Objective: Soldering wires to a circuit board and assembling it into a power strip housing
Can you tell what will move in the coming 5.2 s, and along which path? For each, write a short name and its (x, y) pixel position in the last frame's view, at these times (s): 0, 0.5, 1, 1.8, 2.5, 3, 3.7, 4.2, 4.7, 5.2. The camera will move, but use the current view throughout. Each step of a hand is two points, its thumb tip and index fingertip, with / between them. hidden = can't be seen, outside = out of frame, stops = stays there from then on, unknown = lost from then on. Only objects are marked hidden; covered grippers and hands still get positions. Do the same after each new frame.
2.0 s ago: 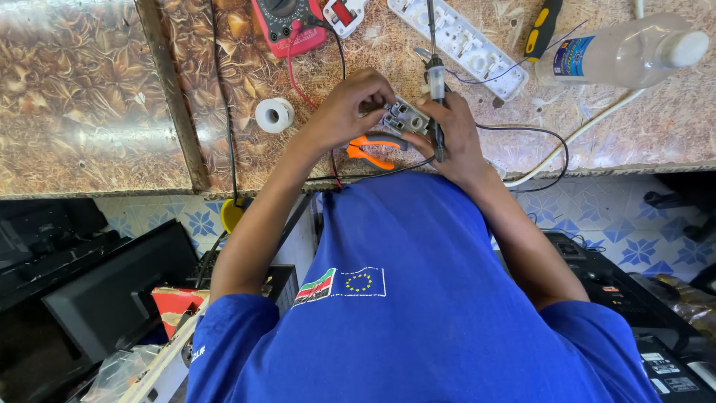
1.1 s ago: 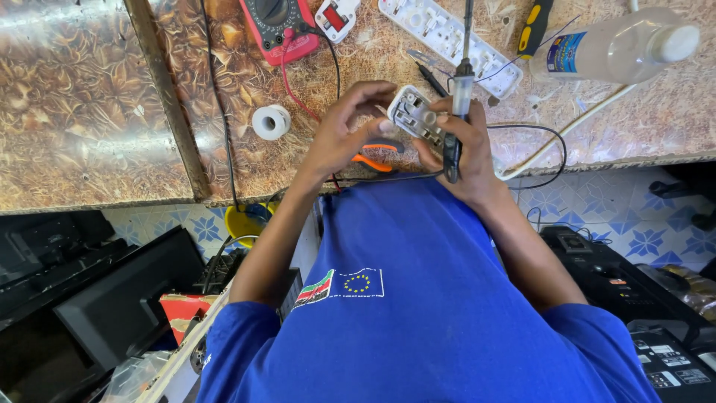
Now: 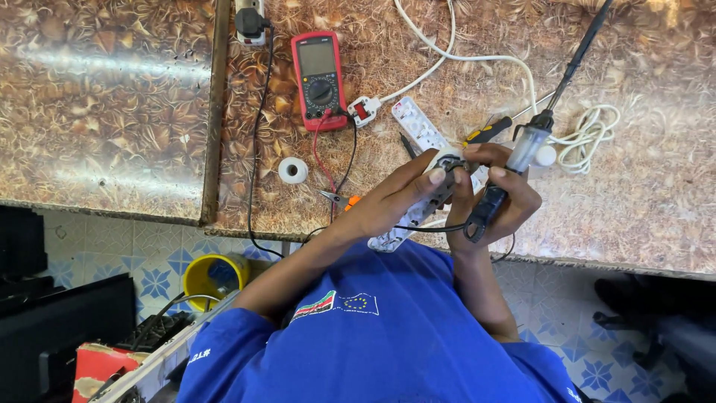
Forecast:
open white power strip housing: (421, 201) (414, 204) (412, 203) (412, 199) (409, 199) (414, 202) (416, 203) (406, 202) stops
soldering iron with clear and black handle: (530, 143) (513, 136) (501, 126) (485, 131) (482, 128) (491, 121) (488, 112) (468, 119) (461, 121) (455, 119)
left hand: (436, 168)/(464, 166) (431, 164)/(463, 172) (426, 161)/(449, 178) (426, 156)/(448, 153) (425, 154)/(452, 144) (425, 156)/(448, 149) (432, 158)/(452, 149) (420, 155)/(429, 148) (412, 164)/(425, 154) (411, 162)/(419, 153)
right hand: (463, 171)/(501, 173) (454, 167)/(486, 165) (451, 160)/(476, 156) (453, 158)/(461, 160) (452, 158)/(457, 158) (453, 152)/(472, 149) (452, 144)/(470, 135) (437, 154)/(451, 147) (435, 154)/(444, 146) (426, 155)/(438, 146)

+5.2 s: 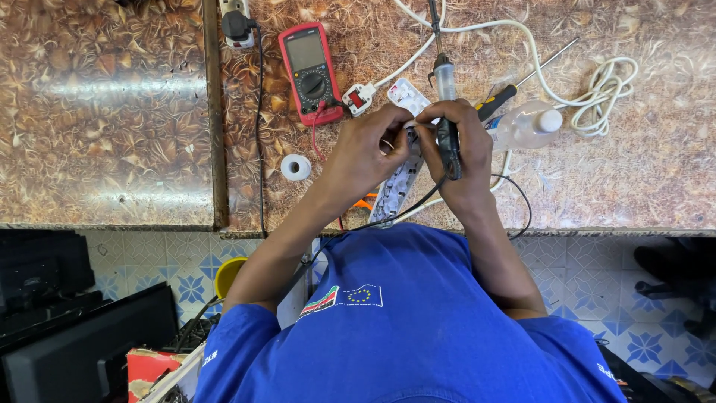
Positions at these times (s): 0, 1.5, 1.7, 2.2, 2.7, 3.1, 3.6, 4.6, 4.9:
left hand: (405, 134)/(413, 123) (402, 146)/(408, 121) (399, 148)/(408, 123) (396, 155)/(404, 127) (397, 155)/(400, 126) (395, 156)/(399, 128) (387, 165)/(395, 130) (387, 170)/(395, 138) (388, 170)/(394, 138)

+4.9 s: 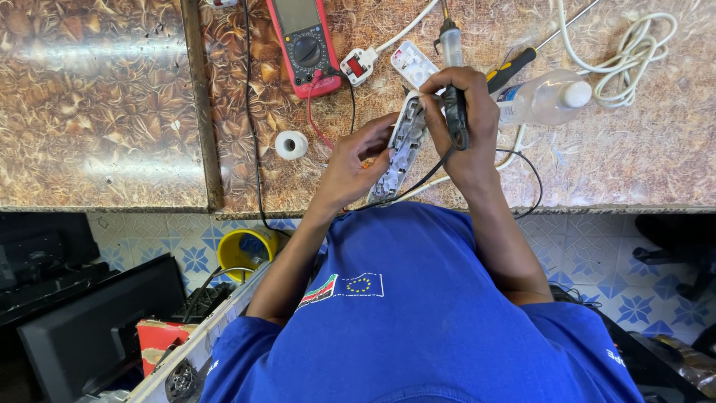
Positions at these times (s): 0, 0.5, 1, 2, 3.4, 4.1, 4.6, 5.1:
left hand: (392, 151)/(400, 114) (390, 155)/(401, 114) (394, 155)/(400, 113) (400, 148)/(406, 122) (400, 131)/(399, 108) (402, 130)/(405, 109) (401, 133)/(405, 110) (402, 136)/(405, 108)

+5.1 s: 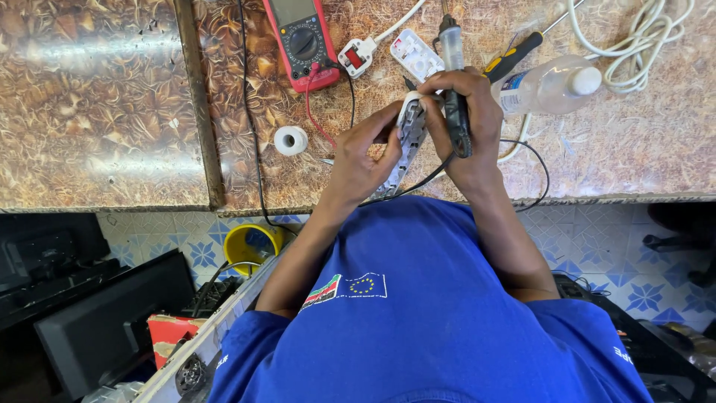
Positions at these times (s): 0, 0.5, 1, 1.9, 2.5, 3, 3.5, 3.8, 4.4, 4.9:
soldering iron with clear and black handle: (452, 49) (449, 48) (446, 48) (444, 47) (468, 52) (465, 55) stops
right hand: (421, 94)/(433, 85) (419, 93)/(430, 85) (418, 95)/(428, 84) (415, 94)/(423, 84) (435, 99)/(451, 86) (428, 100)/(443, 89) (431, 100)/(443, 90) (422, 100)/(440, 89) (425, 99)/(443, 88) (433, 100)/(445, 91)

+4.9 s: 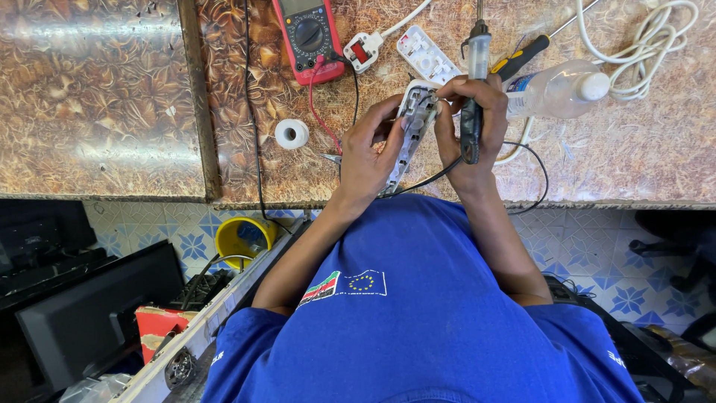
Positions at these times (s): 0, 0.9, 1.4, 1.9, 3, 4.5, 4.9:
left hand: (405, 121)/(405, 98) (406, 125)/(406, 104) (406, 125)/(407, 103) (404, 123)/(405, 102) (400, 126)/(395, 101) (394, 128)/(401, 114) (394, 128)/(401, 115)

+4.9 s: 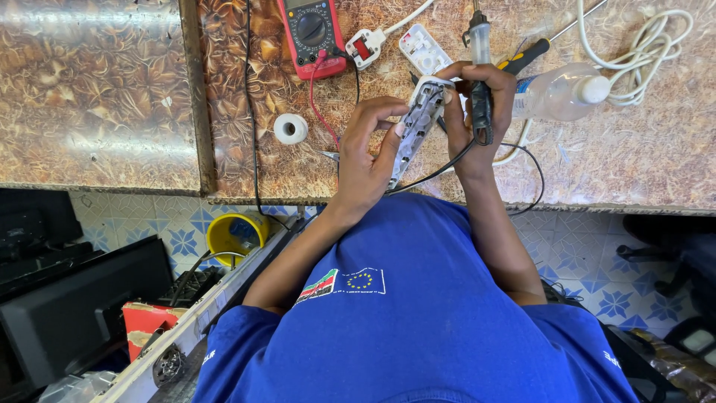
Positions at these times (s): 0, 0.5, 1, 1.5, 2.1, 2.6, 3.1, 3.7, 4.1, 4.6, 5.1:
soldering iron with clear and black handle: (480, 45) (481, 44) (479, 45) (485, 47) (492, 73) stops
left hand: (399, 124)/(406, 111) (404, 126)/(414, 103) (412, 118)/(401, 86) (425, 111)/(418, 87) (431, 117)/(422, 94) (434, 117)/(426, 87) (436, 119)/(427, 97) (437, 121)/(424, 102) stops
right hand: (450, 89)/(468, 77) (451, 90)/(468, 74) (448, 91)/(467, 75) (450, 94)/(471, 78) (448, 103)/(466, 104) (449, 99)/(459, 101) (452, 102)/(469, 104) (447, 104)/(466, 104) (452, 106)/(472, 100) stops

